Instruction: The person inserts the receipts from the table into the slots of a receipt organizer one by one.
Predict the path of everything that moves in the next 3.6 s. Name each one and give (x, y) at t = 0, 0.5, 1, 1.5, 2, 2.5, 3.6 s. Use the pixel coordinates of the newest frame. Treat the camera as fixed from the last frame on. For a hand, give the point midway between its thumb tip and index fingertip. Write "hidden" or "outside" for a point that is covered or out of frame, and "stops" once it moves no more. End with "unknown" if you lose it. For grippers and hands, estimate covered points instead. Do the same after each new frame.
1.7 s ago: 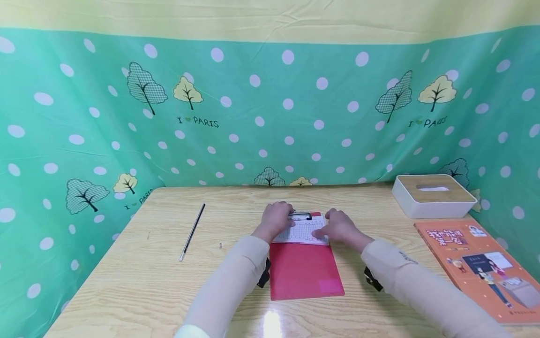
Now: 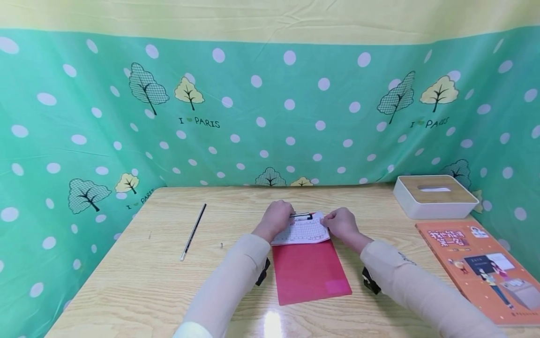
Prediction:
left hand: (291, 220) (291, 220) (292, 219) (291, 220) (290, 222) (293, 225) (278, 242)
right hand: (321, 224) (320, 224) (321, 225) (322, 224) (322, 221) (305, 241) (316, 255)

